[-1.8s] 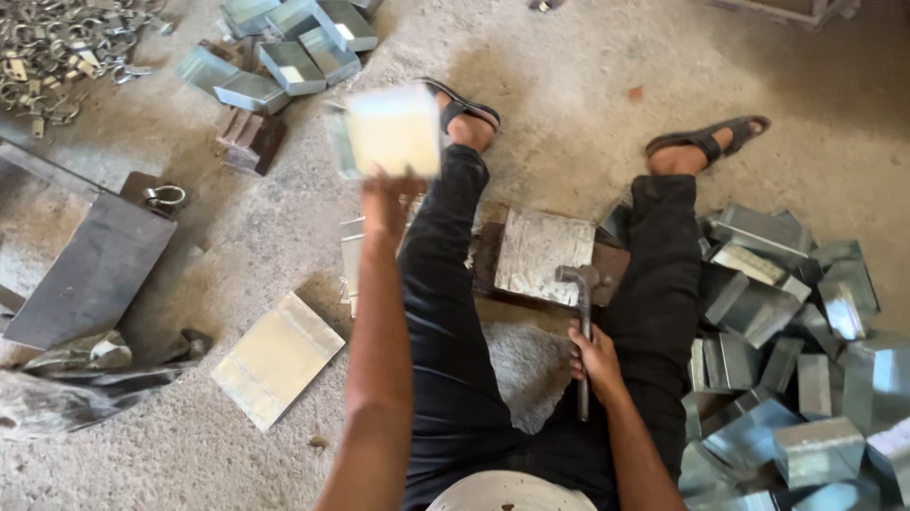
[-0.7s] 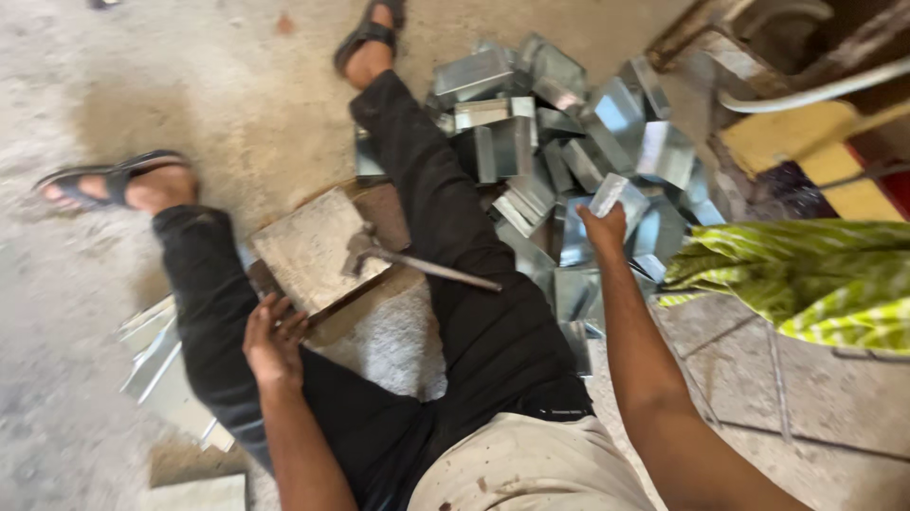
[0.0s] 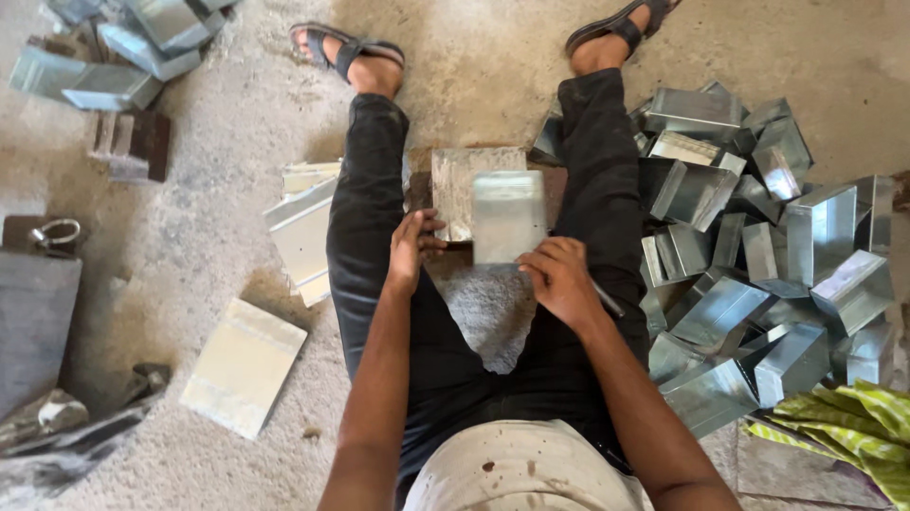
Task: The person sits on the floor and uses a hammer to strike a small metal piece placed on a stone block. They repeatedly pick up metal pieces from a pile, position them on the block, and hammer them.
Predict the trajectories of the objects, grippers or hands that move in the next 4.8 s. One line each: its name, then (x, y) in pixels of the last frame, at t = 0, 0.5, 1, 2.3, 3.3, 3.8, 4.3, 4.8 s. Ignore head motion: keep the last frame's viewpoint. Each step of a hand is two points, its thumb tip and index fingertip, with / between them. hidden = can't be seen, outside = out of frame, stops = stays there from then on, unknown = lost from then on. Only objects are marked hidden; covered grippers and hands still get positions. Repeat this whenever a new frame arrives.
hammer: (597, 292) (530, 229) (535, 290) (475, 235) (496, 236) (523, 227) (523, 239) (556, 250)
folded sheet-metal box: (509, 217) (450, 205) (444, 199) (457, 200) (458, 190) (458, 191) (462, 191) (465, 210)
left hand: (418, 214)/(433, 213) (435, 205)/(405, 195) (417, 184)/(409, 145) (438, 218)/(458, 169) (444, 206)/(466, 168) (446, 211)/(470, 169) (464, 202)/(429, 153) (460, 187)/(486, 167)
right hand: (524, 266)/(522, 259) (531, 245)/(544, 207) (520, 296)/(523, 276) (479, 250)/(480, 212) (500, 244)/(504, 207) (514, 234)/(521, 199) (521, 252)/(527, 222) (546, 256)/(565, 224)

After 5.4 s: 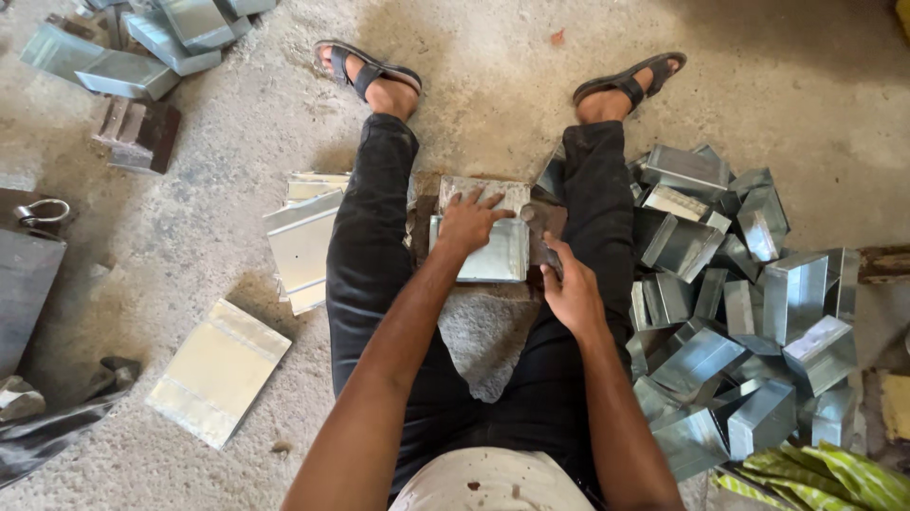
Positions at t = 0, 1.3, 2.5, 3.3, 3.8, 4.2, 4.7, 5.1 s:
hammer: (550, 253) (602, 236) (543, 331) (543, 207) (526, 215) (588, 234) (537, 277) (544, 251)
folded sheet-metal box: (483, 247) (479, 230) (509, 199) (520, 200) (512, 205) (501, 209) (455, 178) (465, 187)
left hand: (482, 223)/(512, 212) (498, 214)/(498, 213) (477, 208)/(477, 185) (488, 218)/(482, 194) (485, 220)/(476, 192) (472, 197)/(460, 170) (494, 207)/(490, 151) (499, 228)/(495, 160)
right hand: (543, 265)/(551, 233) (588, 262)/(616, 235) (529, 339)/(541, 306) (531, 242)/(547, 195) (524, 240)/(530, 201) (576, 248)/(594, 217) (531, 288)/(543, 263) (539, 273)/(552, 246)

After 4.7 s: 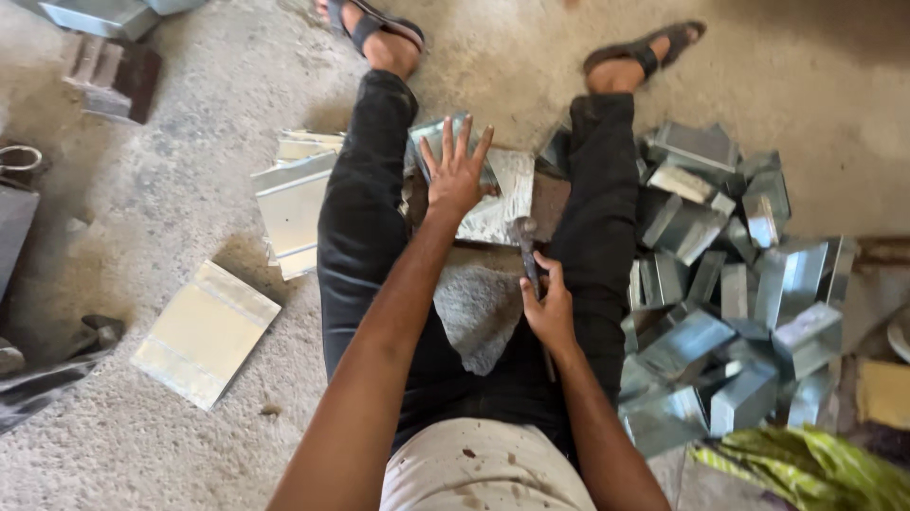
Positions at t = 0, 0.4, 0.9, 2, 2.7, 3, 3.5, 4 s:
hammer: (530, 267) (541, 242) (545, 239) (538, 276) (533, 304) (535, 291) (516, 238) (516, 236)
folded sheet-metal box: (452, 159) (462, 169) (461, 168) (456, 219) (454, 218) (508, 176) stops
left hand: (490, 192)/(490, 132) (494, 213)/(495, 143) (495, 213)/(500, 150) (503, 187)/(480, 199) (497, 178)/(476, 194) (458, 159)/(467, 181) (463, 165)/(471, 192) (464, 167)/(474, 189)
right hand: (524, 278)/(538, 253) (534, 264)/(549, 237) (538, 252)/(552, 230) (520, 296)/(543, 263) (524, 323)/(535, 288) (538, 325)/(548, 284) (522, 284)/(530, 240) (519, 275)/(524, 235)

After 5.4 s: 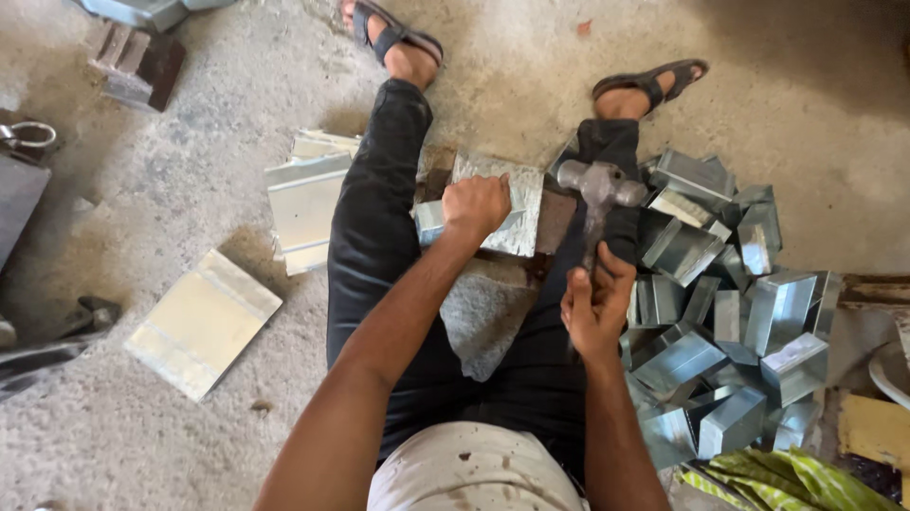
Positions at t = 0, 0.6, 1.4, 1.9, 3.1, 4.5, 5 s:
hammer: (591, 234) (550, 275) (513, 232) (544, 247) (543, 288) (518, 270) (550, 292)
folded sheet-metal box: (464, 217) (467, 206) (505, 175) (505, 182) (508, 198) (524, 181) (482, 212)
left hand: (506, 178)/(490, 198) (507, 174)/(488, 199) (454, 168)/(471, 192) (458, 175)/(471, 183) (531, 184)/(569, 165) (547, 192)/(567, 168) (435, 211)/(433, 187)
right hand: (579, 276)/(600, 250) (543, 282)/(556, 261) (523, 275)/(528, 241) (540, 282)/(551, 256) (531, 304)/(550, 282) (515, 287)/(524, 263) (539, 301)/(553, 281)

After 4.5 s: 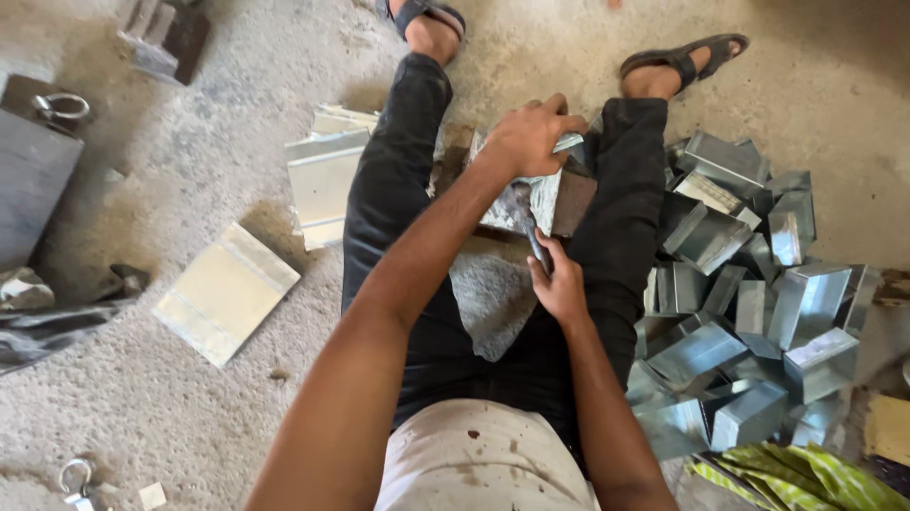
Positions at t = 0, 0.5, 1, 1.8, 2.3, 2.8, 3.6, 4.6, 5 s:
hammer: (535, 238) (568, 262) (580, 270) (550, 252) (570, 251) (569, 244) (566, 257) (583, 230) (593, 266)
folded sheet-metal box: (540, 146) (500, 181) (507, 188) (488, 172) (481, 174) (498, 219) (497, 201) (498, 209) (524, 183)
left hand: (564, 156)/(585, 131) (454, 180)/(451, 156) (513, 187)/(496, 197) (519, 186)/(511, 159) (508, 165)/(526, 158) (509, 197)/(527, 183) (509, 183)/(531, 168) (519, 191)/(518, 193) (497, 203)/(497, 173)
right hand: (531, 256)/(541, 231) (557, 271)/(572, 251) (567, 272)/(589, 252) (543, 263)/(555, 250) (555, 258)/(572, 247) (556, 259)/(577, 237) (558, 285)/(574, 254) (582, 254)/(598, 227) (580, 285)/(612, 238)

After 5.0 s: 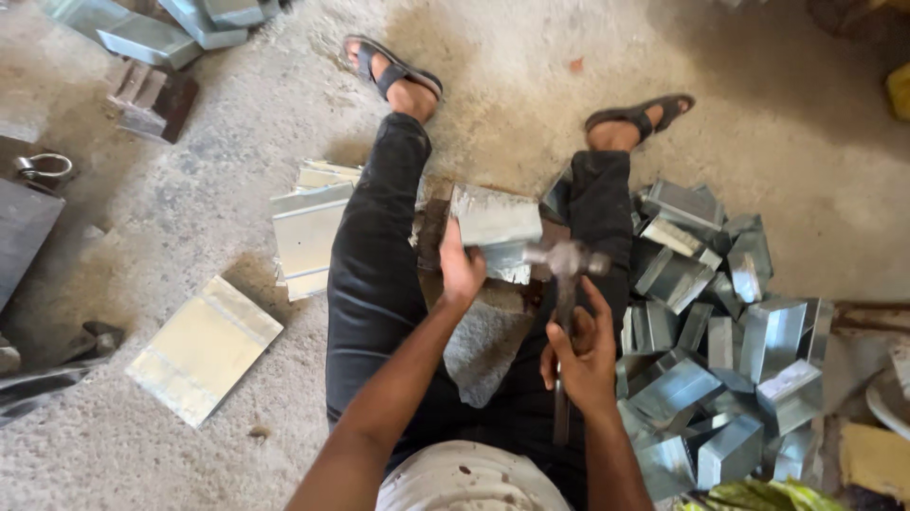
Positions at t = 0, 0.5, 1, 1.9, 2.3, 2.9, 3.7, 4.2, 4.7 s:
hammer: (564, 312) (513, 273) (546, 281) (551, 306) (550, 296) (580, 338) (554, 315) (559, 312) (547, 269)
folded sheet-metal box: (498, 234) (515, 245) (488, 259) (469, 257) (466, 258) (525, 249) (524, 251) (478, 264) (472, 260)
left hand: (473, 252)/(472, 225) (484, 260)/(480, 236) (468, 254)/(453, 225) (495, 236)/(483, 238) (509, 236)/(489, 237) (487, 241)/(488, 235) (496, 244)/(493, 242) (514, 273)/(493, 212) (507, 265)/(486, 210)
right hand: (553, 330)/(580, 286) (498, 281)/(503, 246) (532, 280)/(546, 249) (540, 312)/(552, 288) (539, 300)/(550, 275) (567, 358)/(591, 326) (550, 327)/(562, 297) (548, 314)/(560, 291) (539, 270)/(554, 250)

